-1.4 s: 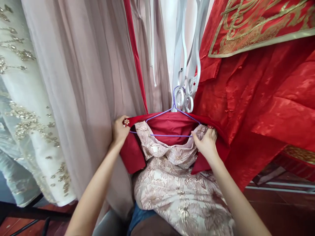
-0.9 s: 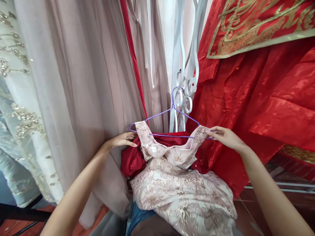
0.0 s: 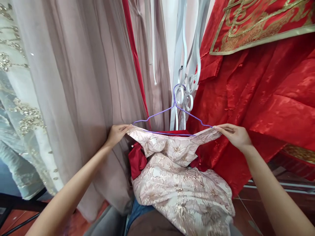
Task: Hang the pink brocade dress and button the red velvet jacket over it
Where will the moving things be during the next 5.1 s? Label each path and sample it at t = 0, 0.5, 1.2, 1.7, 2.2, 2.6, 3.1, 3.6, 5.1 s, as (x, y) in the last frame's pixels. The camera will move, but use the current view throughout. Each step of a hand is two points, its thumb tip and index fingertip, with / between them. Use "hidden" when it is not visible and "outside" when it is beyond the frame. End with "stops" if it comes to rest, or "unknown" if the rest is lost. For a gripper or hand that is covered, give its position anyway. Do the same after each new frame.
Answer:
pink brocade dress: (177, 180) (181, 185) (182, 183) (180, 182) (176, 181) (175, 183) (176, 184) (177, 184) (182, 199)
red velvet jacket: (138, 159) (138, 159) (138, 159) (138, 159) (138, 159) (138, 159) (138, 159) (138, 159) (174, 127)
left hand: (134, 125)/(133, 126) (149, 143)/(150, 143) (144, 121)/(142, 122) (146, 125)/(145, 126) (126, 128)/(126, 130) (131, 123)/(131, 124) (127, 127)/(127, 127) (145, 118)/(145, 118) (128, 108)/(128, 106)
right hand: (215, 128)/(215, 128) (222, 137)/(221, 138) (220, 133)/(221, 134) (202, 122)/(200, 123) (201, 124)/(200, 124) (201, 124)/(200, 124) (201, 124)/(199, 124) (200, 123)/(199, 124) (233, 109)/(231, 113)

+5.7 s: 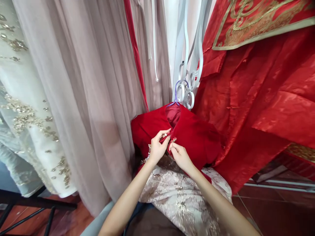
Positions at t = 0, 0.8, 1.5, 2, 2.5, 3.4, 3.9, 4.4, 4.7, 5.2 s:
red velvet jacket: (179, 134) (179, 136) (180, 135) (180, 133) (180, 133) (181, 143) (179, 144) (179, 146) (179, 145) (176, 145)
left hand: (170, 137)/(171, 132) (168, 141)/(165, 140) (168, 140)/(165, 137) (168, 140)/(169, 138) (169, 140)/(171, 138) (161, 139)/(167, 146) (160, 147)/(169, 148) (157, 157)/(160, 156) (158, 158)/(158, 157) (152, 147)/(150, 147)
right hand: (171, 149)/(171, 154) (172, 137)/(175, 137) (174, 140)/(173, 138) (173, 137)/(170, 135) (174, 136)/(170, 134) (169, 162)/(171, 157) (175, 161)/(178, 157) (164, 165)/(163, 158) (161, 160)/(162, 157) (157, 155)/(156, 152)

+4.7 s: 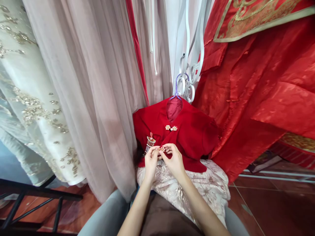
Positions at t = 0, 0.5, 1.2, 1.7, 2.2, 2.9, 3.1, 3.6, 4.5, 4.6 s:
left hand: (159, 148)/(159, 148) (153, 139)/(151, 139) (154, 140)/(153, 137) (155, 140)/(155, 137) (156, 139)/(152, 137) (155, 155)/(153, 154) (155, 155)/(153, 155) (157, 157)/(156, 154) stops
right hand: (162, 150)/(163, 148) (158, 146)/(157, 143) (157, 138)/(155, 136) (156, 139)/(156, 136) (157, 140)/(159, 137) (164, 157)/(165, 151) (164, 158)/(163, 153) (159, 157)/(155, 150) stops

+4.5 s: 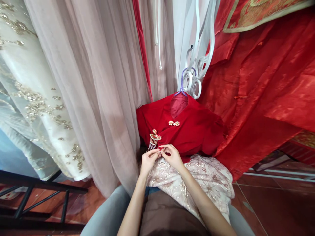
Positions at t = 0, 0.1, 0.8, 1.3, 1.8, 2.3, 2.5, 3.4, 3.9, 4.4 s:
left hand: (160, 153)/(159, 150) (160, 153)/(160, 150) (161, 154)/(161, 153) (161, 152)/(157, 148) (143, 144)/(144, 145) (163, 155)/(163, 156) (164, 156)/(162, 156) (162, 157)/(161, 157) (165, 157)/(162, 157) (157, 137)/(159, 135)
right hand: (162, 152)/(159, 147) (162, 154)/(160, 147) (162, 154)/(161, 149) (167, 156)/(165, 150) (200, 146)/(199, 144) (166, 157)/(165, 154) (166, 157)/(164, 154) (166, 157)/(164, 156) (165, 158)/(165, 155) (171, 160)/(171, 160)

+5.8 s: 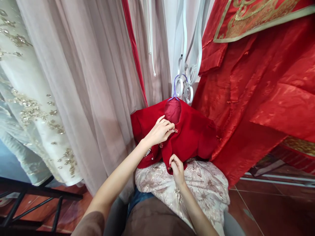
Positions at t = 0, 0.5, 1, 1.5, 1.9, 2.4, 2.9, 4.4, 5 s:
pink brocade dress: (175, 187) (175, 187) (175, 187) (175, 187) (175, 187) (177, 173) (178, 173) (176, 176) (176, 174)
red velvet jacket: (178, 135) (176, 135) (183, 131) (172, 119) (170, 126) (138, 155) stops
left hand: (173, 131)/(174, 132) (165, 127)/(167, 130) (149, 124)/(150, 113) (131, 117)/(132, 107) (142, 125)/(141, 126) (143, 121)/(139, 106) (138, 114)/(141, 114) (153, 121)/(152, 122) (147, 115)/(146, 118)
right hand: (170, 163)/(171, 165) (187, 151)/(184, 153) (158, 132)/(173, 125) (188, 118)/(200, 117) (195, 122)/(197, 127) (208, 121)/(206, 119) (214, 117)/(213, 117) (217, 130)/(216, 130) (219, 124)/(220, 123)

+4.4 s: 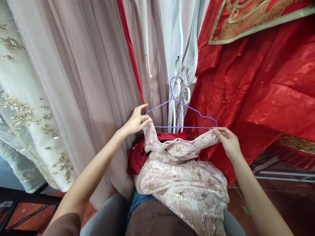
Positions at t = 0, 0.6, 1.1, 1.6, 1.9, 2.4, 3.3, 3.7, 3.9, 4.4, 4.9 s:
red velvet jacket: (139, 156) (139, 156) (139, 156) (139, 156) (139, 156) (139, 156) (165, 132) (170, 118) (170, 116) (173, 121) (177, 130)
left hand: (152, 122)/(151, 123) (145, 117)/(144, 119) (150, 122)/(149, 123) (127, 124)/(126, 126) (132, 116)/(132, 117) (133, 118)/(135, 118) (134, 122)/(134, 125) (135, 96)/(136, 102) (130, 97)/(129, 98) (154, 132)/(153, 133) (168, 123)/(166, 124)
right hand: (215, 130)/(214, 129) (217, 123)/(217, 122) (201, 117)/(200, 116) (200, 117)/(199, 117) (199, 117)/(198, 117) (204, 139)/(204, 136) (202, 129)/(202, 130) (222, 90)/(217, 90) (238, 87)/(232, 86) (183, 139)/(183, 141) (165, 151)/(166, 153)

